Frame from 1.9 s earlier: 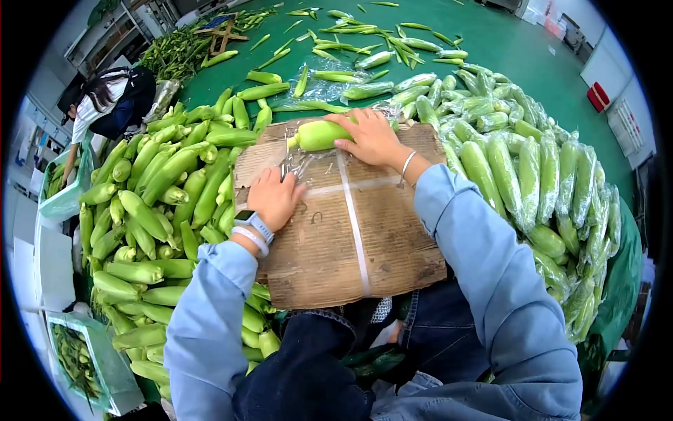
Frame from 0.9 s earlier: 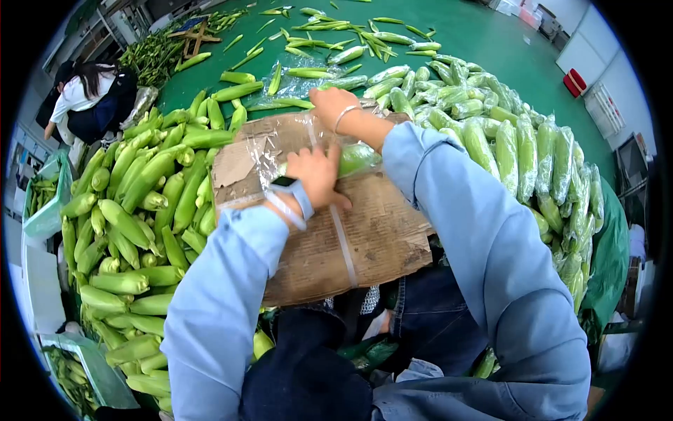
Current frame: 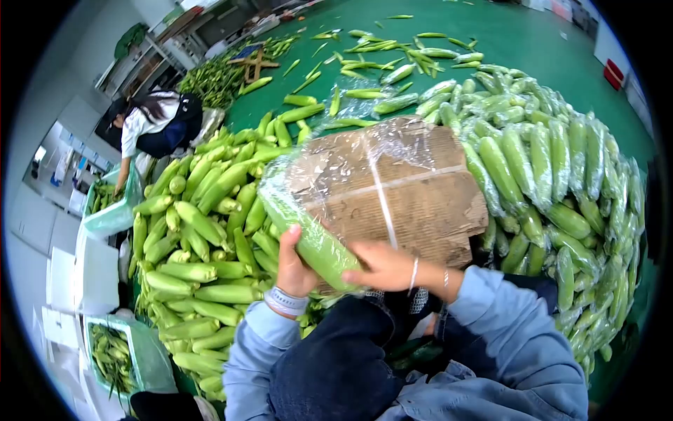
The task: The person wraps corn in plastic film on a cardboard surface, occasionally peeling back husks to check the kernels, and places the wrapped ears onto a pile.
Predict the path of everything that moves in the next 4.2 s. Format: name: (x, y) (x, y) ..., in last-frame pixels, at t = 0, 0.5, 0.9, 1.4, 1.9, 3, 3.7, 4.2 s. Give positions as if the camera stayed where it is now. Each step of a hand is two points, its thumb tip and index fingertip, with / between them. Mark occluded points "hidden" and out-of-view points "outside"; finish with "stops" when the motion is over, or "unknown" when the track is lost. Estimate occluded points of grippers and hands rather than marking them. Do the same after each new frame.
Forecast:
green ear of corn: (313, 238) (374, 248) (409, 289) (638, 150) hidden hidden hidden hidden
green ear of corn: hidden hidden hidden hidden (227, 239) (356, 139) (377, 248) (383, 174)
clear plastic film: (363, 153) (363, 153) (363, 153) (363, 153) (363, 153) (347, 162) (366, 176) (377, 154)
left hand: (304, 226)/(319, 216) (341, 222)/(335, 233) (409, 306)/(413, 275) (315, 266)/(304, 258) (243, 247)/(226, 234) (334, 184)/(329, 182) (385, 227)/(384, 231) (408, 182)/(405, 164)
right hand: (343, 278)/(343, 251) (418, 229)/(405, 211) (438, 285)/(415, 262) (638, 168)/(643, 161) (459, 187)/(470, 175) (368, 147)/(371, 125) (385, 217)/(377, 198) (401, 122)/(403, 115)

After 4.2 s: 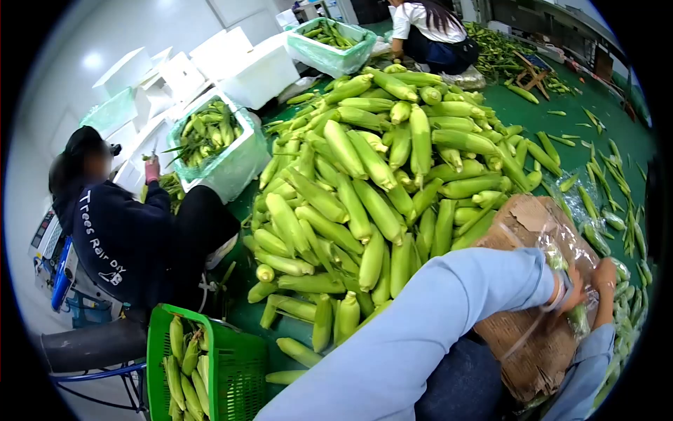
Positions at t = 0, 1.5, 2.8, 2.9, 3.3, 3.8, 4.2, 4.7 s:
green ear of corn: (566, 286) (515, 293) hidden hidden hidden hidden hidden hidden
green ear of corn: hidden hidden (394, 315) (406, 307) (508, 302) (524, 330) (523, 340) (523, 339)
left hand: (565, 310)/(576, 297) (524, 242)/(492, 204) (398, 304)/(405, 314) (409, 296)/(419, 311) (516, 276)/(528, 298) (525, 294)/(538, 316) (532, 308)/(543, 330) (530, 305)/(543, 331)
right hand: (596, 265)/(601, 262) (493, 330)/(519, 319) unknown

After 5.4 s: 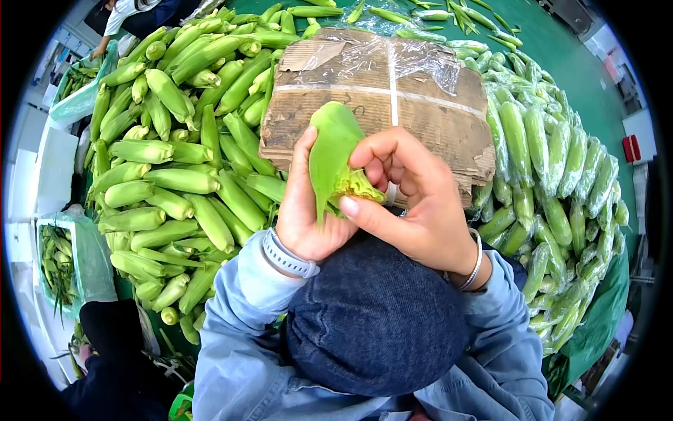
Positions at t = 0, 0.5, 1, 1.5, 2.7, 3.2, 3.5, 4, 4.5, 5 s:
green ear of corn: (339, 160) (334, 169) outside (424, 66) (397, 136) (419, 86) (332, 222) (376, 103) (375, 182) (410, 233)
clear plastic film: (400, 59) (400, 59) (402, 61) (385, 64) (394, 83) (377, 66) (377, 64) (392, 60) stops
left hand: (306, 129)/(361, 137) (312, 136)/(355, 137) (355, 36)/outside (395, 80)/(410, 48) (416, 175)/(400, 119) (405, 102)/(409, 76) (315, 237)/(336, 230) (354, 80)/(397, 77) (326, 121)/(331, 121) (406, 267)/(405, 216)
right hand: (353, 209)/(356, 165) (362, 188)/(345, 155) (455, 94)/(469, 107) (445, 40)/(445, 44) (391, 109)/(384, 82) (413, 76)/(418, 76) (414, 76)/(415, 72) (363, 172)/(378, 112) (423, 190)/(436, 164) (439, 233)/(443, 201)

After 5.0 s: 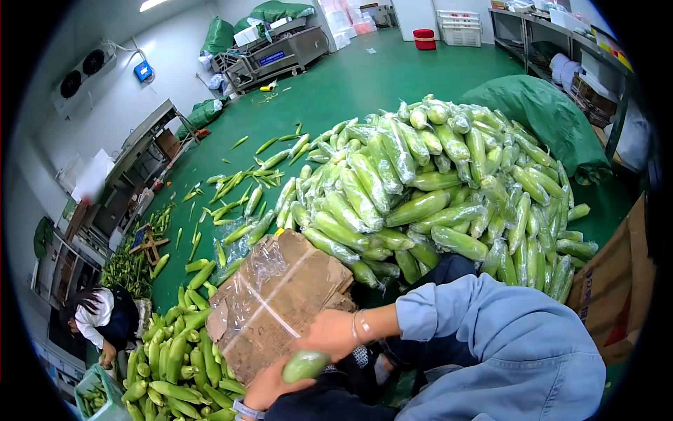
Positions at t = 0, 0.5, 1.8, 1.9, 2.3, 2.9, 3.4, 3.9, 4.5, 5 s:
left hand: (312, 381)/(300, 361) outside/(277, 404) outside/(268, 412) outside/(270, 409) outside/(270, 406) outside/(271, 409) (241, 419)/(270, 408) (243, 419)/(272, 405) outside/(264, 406) (235, 420)/(264, 404)
right hand: (321, 350)/(297, 341) (401, 218)/(393, 185) (383, 197)/(388, 187) (369, 227)/(361, 206) (288, 347)/(267, 326) (331, 386)/(311, 391) (328, 384)/(320, 388) (331, 390)/(321, 390) (476, 306)/(336, 72) (545, 296)/(456, 42)

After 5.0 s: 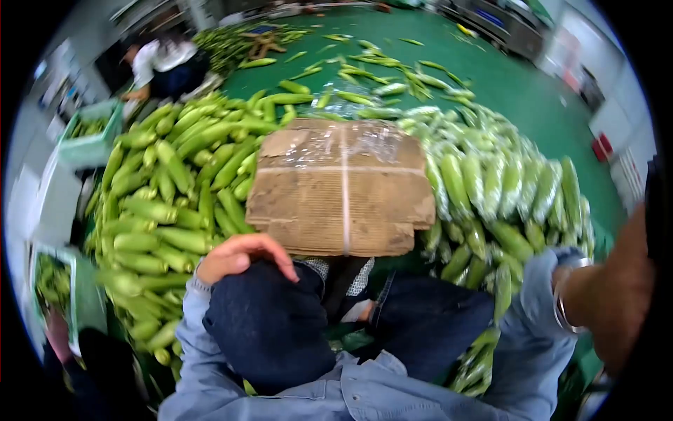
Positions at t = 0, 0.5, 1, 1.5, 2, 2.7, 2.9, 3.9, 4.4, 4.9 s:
green ear of corn: hidden hidden hidden (332, 94) (352, 121) (359, 151) (349, 192) (350, 159) (269, 221) (365, 128)
clear plastic film: (345, 145) (345, 145) (345, 145) (357, 143) (363, 130) (345, 146) (350, 166) (342, 145) (335, 140) (344, 136)
left hand: (241, 260)/(285, 266) (271, 279)/(267, 275) (252, 310)/(243, 283) (322, 126)/(318, 95) (350, 147)/(353, 121) (283, 177)/(282, 183) (293, 210)/(292, 219) (356, 192)/(365, 172) (263, 241)/(279, 248) (322, 139)/(346, 136)

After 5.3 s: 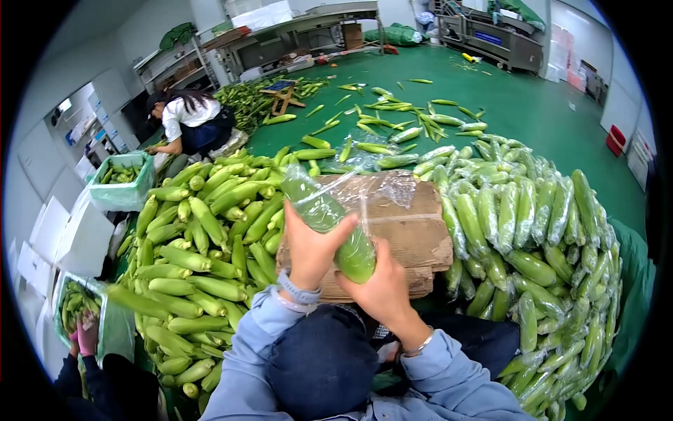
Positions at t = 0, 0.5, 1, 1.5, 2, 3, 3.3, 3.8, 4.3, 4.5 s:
green ear of corn: (329, 223) (352, 280) (355, 281) (593, 216) (609, 209) (609, 221) stops
green ear of corn: hidden hidden hidden hidden (264, 291) (337, 296) (358, 303) (363, 290) (362, 271) (351, 229)
small thin ear of corn: hidden hidden hidden hidden (269, 290) (348, 251) (339, 257) (409, 84) hidden hidden
left hand: (355, 222)/(321, 190) (357, 275)/(356, 279) (331, 282)/(316, 262) (304, 361)/(301, 351) (259, 285)/(277, 286) (346, 267)/(347, 278) (346, 263)/(349, 255) (352, 281)/(362, 250) (347, 293)/(357, 262) (343, 255)/(344, 222)
right hand: (343, 276)/(361, 242) (392, 254)/(374, 245) (404, 301)/(412, 261) (580, 249)/(595, 247) (608, 234)/(620, 216) (385, 282)/(368, 291) (415, 297)/(394, 303) (402, 288)/(387, 289) (401, 259)/(388, 264) (411, 228)/(414, 231)

